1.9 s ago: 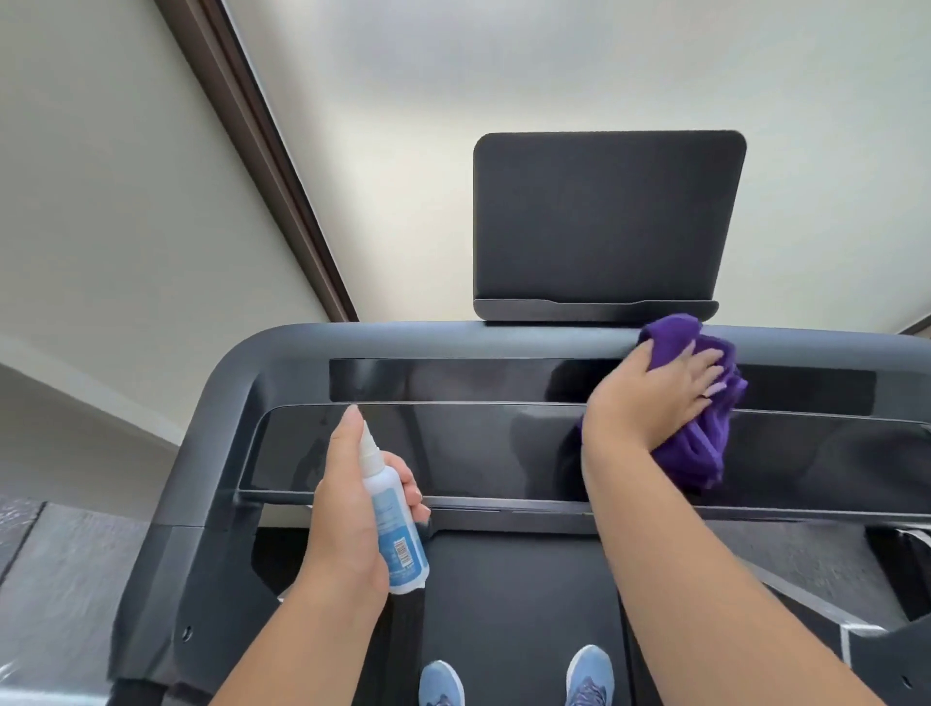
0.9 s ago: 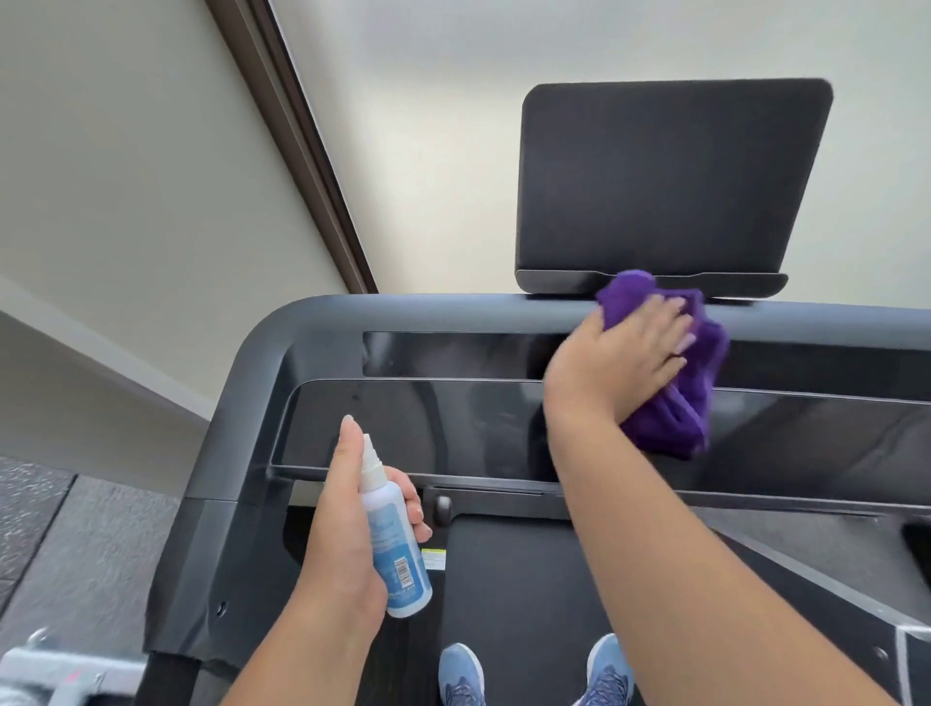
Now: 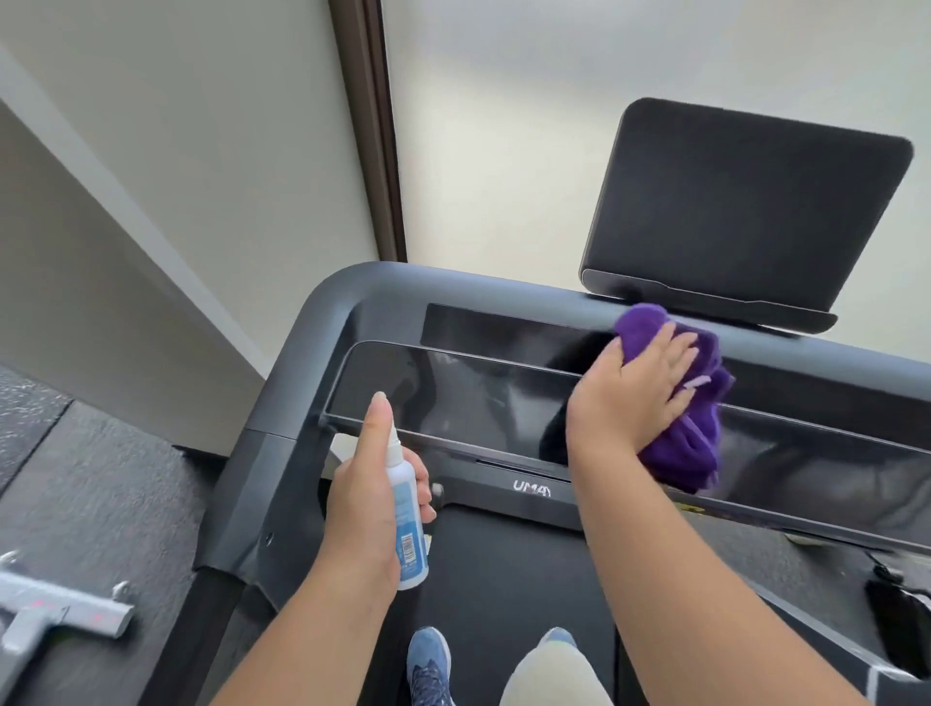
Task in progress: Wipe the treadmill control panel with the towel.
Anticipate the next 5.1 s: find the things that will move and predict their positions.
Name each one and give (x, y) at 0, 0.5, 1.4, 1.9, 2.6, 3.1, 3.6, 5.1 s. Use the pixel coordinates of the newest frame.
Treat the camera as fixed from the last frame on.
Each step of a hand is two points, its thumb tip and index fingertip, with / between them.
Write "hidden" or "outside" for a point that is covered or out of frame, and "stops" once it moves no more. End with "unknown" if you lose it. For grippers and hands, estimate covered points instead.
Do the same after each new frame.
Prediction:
purple towel: (675, 399) (574, 410) (668, 429) (685, 422) (431, 396) (543, 331) (433, 394) (454, 370)
white and blue spray bottle: (406, 512) (435, 508) (472, 536) (421, 510) (345, 501) (324, 522) (325, 526) (267, 561)
left hand: (384, 399)/(415, 481) (408, 401)/(439, 472) (420, 443)/(459, 496) (347, 409)/(406, 469) (307, 402)/(365, 461) (254, 435)/(351, 490) (271, 435)/(360, 493) (222, 437)/(267, 514)
right hand: (624, 345)/(681, 328) (515, 463)/(523, 385) (614, 478)/(628, 407) (621, 431)/(641, 394) (372, 464)/(376, 384) (496, 288)/(529, 273) (373, 463)/(404, 370) (412, 410)/(462, 344)

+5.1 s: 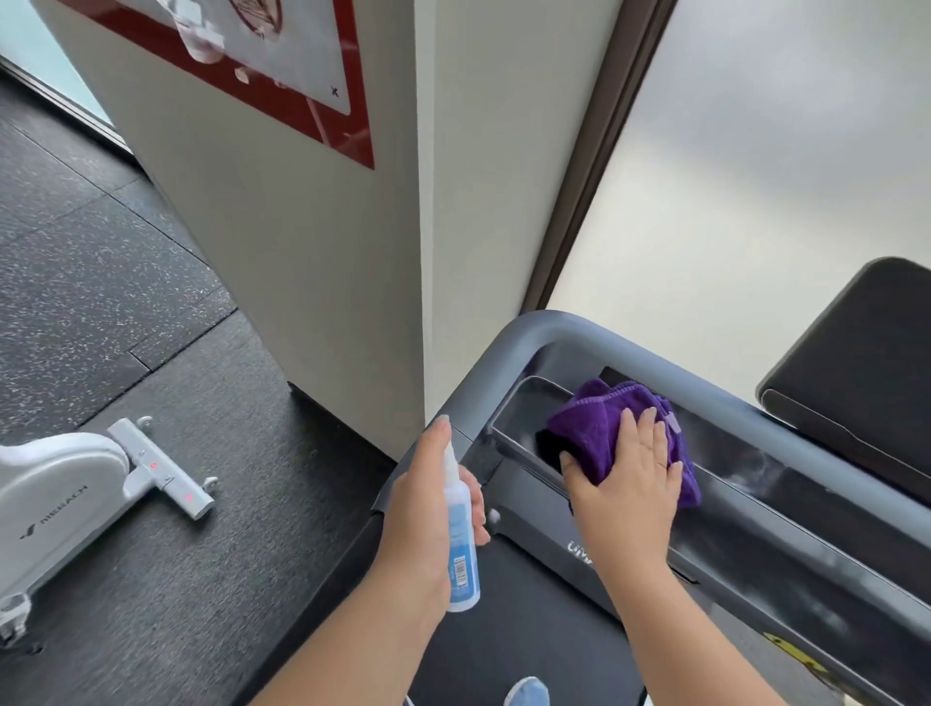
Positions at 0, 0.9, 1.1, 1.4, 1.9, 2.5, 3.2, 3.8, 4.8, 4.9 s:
purple towel: (617, 434) (650, 442) (692, 375) (573, 318) (534, 327) (566, 421) (621, 407) (457, 413) (522, 340) (522, 341)
white and blue spray bottle: (460, 536) (399, 526) (416, 540) (439, 548) (463, 543) (459, 560) (421, 647) (420, 668) outside outside
left hand: (451, 424)/(467, 499) (362, 421)/(395, 483) (366, 439)/(403, 498) (381, 448)/(421, 505) (396, 444)/(449, 506) (389, 467)/(440, 524) (339, 566)/(398, 613) (345, 576)/(410, 626) (275, 693)/outside (274, 694)/outside
right hand: (568, 453)/(630, 413) (670, 440)/(659, 438) (716, 368)/(705, 364) (523, 324)/(518, 295) (511, 369)/(496, 330) (555, 486)/(541, 425) (611, 424)/(598, 394) (461, 465)/(428, 414) (502, 370)/(486, 338) (500, 369)/(486, 338)

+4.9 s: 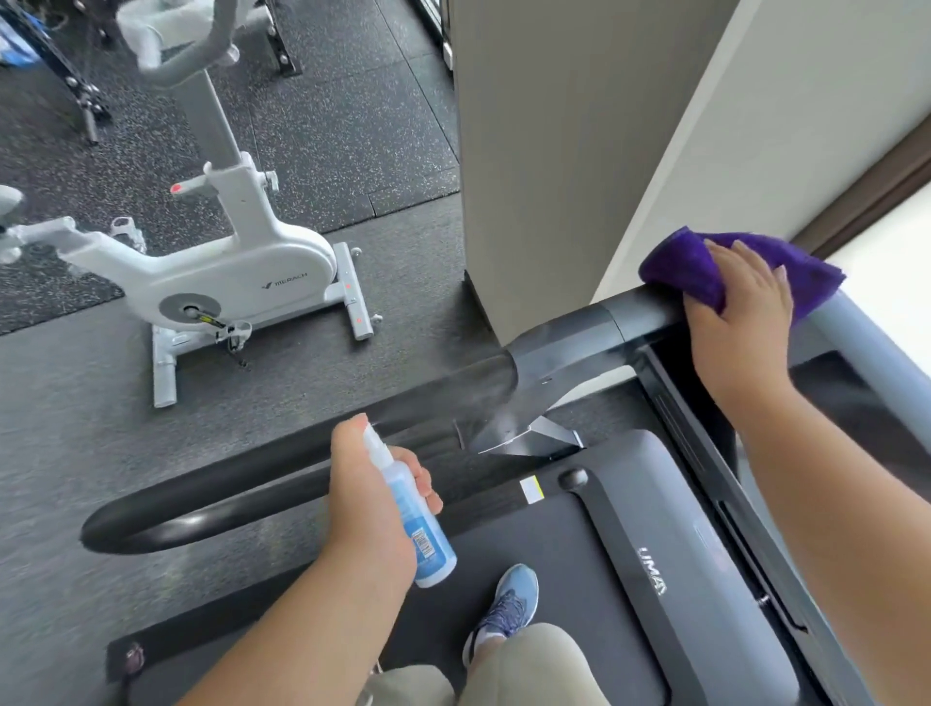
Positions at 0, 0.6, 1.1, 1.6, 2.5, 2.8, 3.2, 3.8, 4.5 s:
purple towel: (742, 271) (510, 347) (471, 350) (384, 380) (220, 458) (140, 492) (89, 520) (220, 435) (244, 489)
white and blue spray bottle: (413, 512) (287, 564) (216, 596) (88, 652) (30, 672) (47, 692) outside (135, 676) (150, 653)
left hand: (375, 420)/(405, 476) (272, 460)/(280, 519) (209, 479)/(226, 552) (101, 523)/(103, 602) (17, 550)/(27, 621) (21, 587)/(71, 615) (29, 616)/(75, 639) (114, 595)/(129, 633) (78, 598)/(151, 608)
right hand: (697, 288)/(698, 254) (458, 379)/(462, 345) (434, 365)/(432, 371) (354, 400)/(365, 410) (163, 488)/(197, 463) (76, 564)/(104, 534) (42, 594)/(68, 579) (232, 443)/(239, 470) (246, 539)/(237, 545)

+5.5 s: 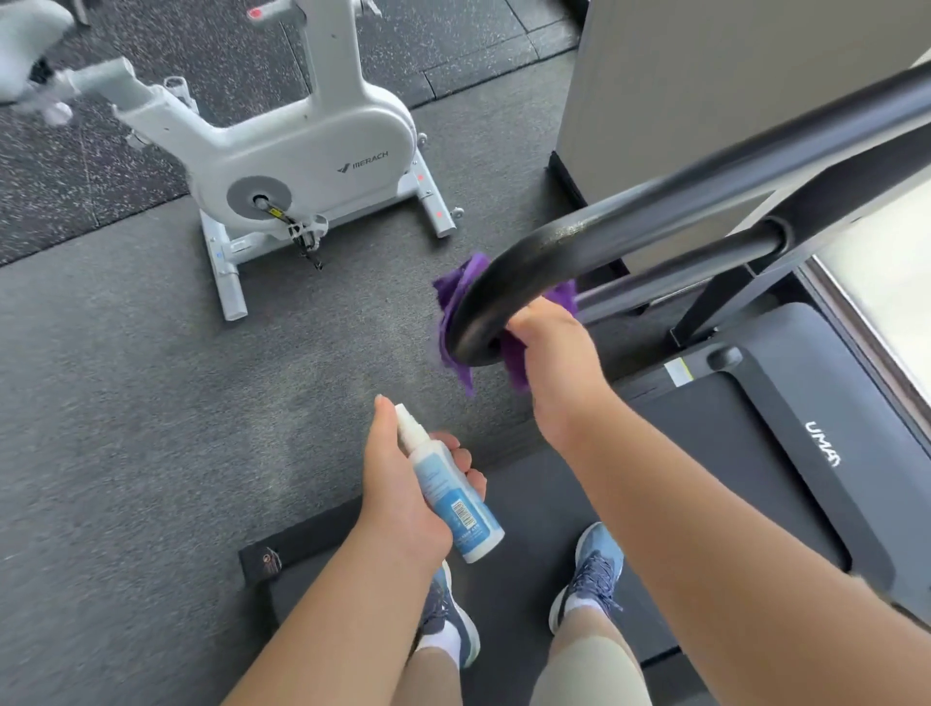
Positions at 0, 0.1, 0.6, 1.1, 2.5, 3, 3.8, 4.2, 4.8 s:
purple towel: (492, 317) (471, 295) (519, 230) (548, 318) (719, 240) (536, 333) (433, 365) (458, 379) (690, 298)
white and blue spray bottle: (451, 492) (439, 494) (432, 517) (475, 492) (516, 476) (451, 503) (366, 525) (379, 524) (487, 473)
left hand: (394, 391)/(447, 445) (381, 395)/(437, 448) (373, 415)/(431, 473) (418, 391)/(474, 450) (450, 386)/(511, 433) (381, 419)/(443, 458) (326, 425)/(347, 481) (340, 421)/(365, 473) (440, 382)/(477, 428)
right hand: (493, 319)/(478, 333) (534, 283)/(491, 280) (640, 208)/(549, 197) (588, 286)/(571, 276) (750, 270)/(714, 240) (500, 359)/(494, 338) (529, 362)/(473, 344) (509, 366)/(479, 351) (760, 272)/(719, 255)

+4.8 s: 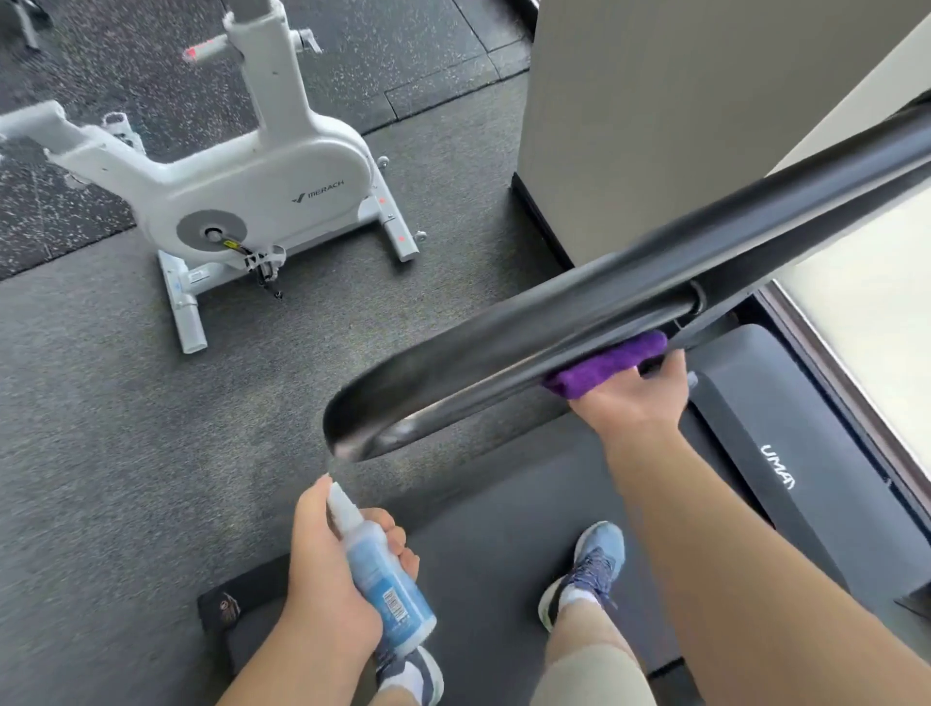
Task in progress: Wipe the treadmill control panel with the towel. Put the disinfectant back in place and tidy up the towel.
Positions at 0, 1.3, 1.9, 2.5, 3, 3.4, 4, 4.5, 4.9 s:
purple towel: (605, 367) (330, 473) outside hidden outside hidden outside outside outside
white and blue spray bottle: (383, 576) (138, 621) outside outside outside outside outside outside outside
left hand: (339, 474)/(372, 528) outside/(85, 578) unknown
right hand: (671, 341)/(629, 325) (364, 495)/(363, 465) outside unknown

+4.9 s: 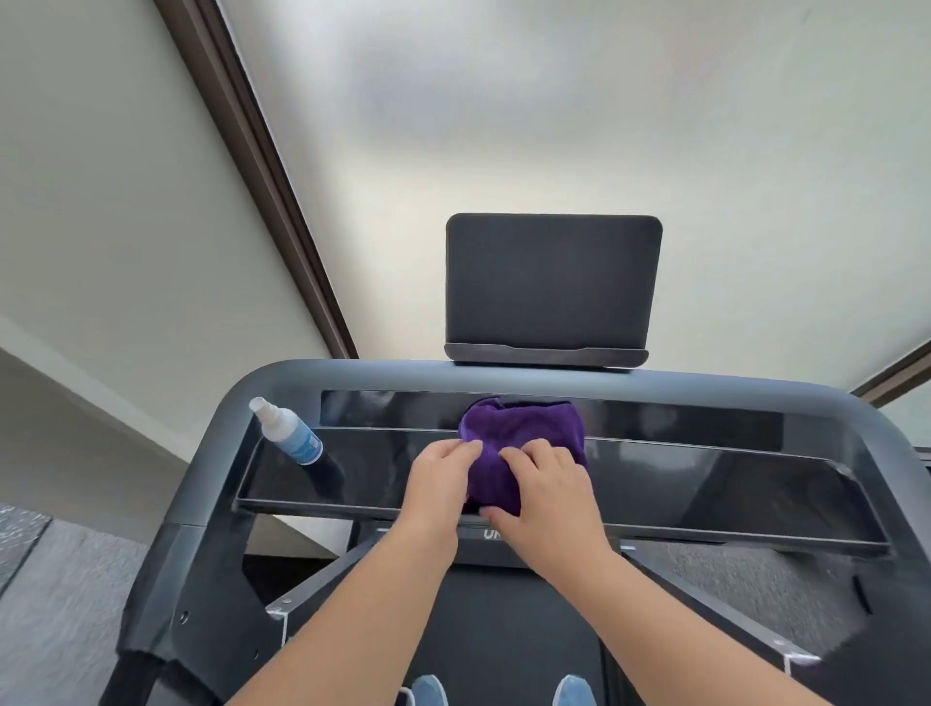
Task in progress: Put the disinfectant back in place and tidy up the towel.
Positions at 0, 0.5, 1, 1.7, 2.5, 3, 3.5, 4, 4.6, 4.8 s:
purple towel: (521, 445) (614, 470) (575, 453) (569, 474) (583, 482) (633, 357) (641, 354) (621, 489) (575, 504) (572, 503)
left hand: (478, 449)/(482, 447) (572, 460)/(520, 459) (486, 415)/(470, 394) (418, 498)/(410, 477) (529, 478)/(504, 486) (534, 303)/(522, 300) (482, 191)/(459, 222) (481, 480)/(476, 493) (459, 473)/(468, 485) (492, 482)/(455, 464)
right hand: (486, 511)/(503, 466) (678, 487)/(668, 474) (684, 482)/(679, 475) (687, 505)/(691, 496) (657, 489)/(666, 488) (797, 297)/(820, 292) (899, 199)/(913, 191) (821, 495)/(822, 483) (661, 455)/(646, 457) (639, 460)/(644, 444)

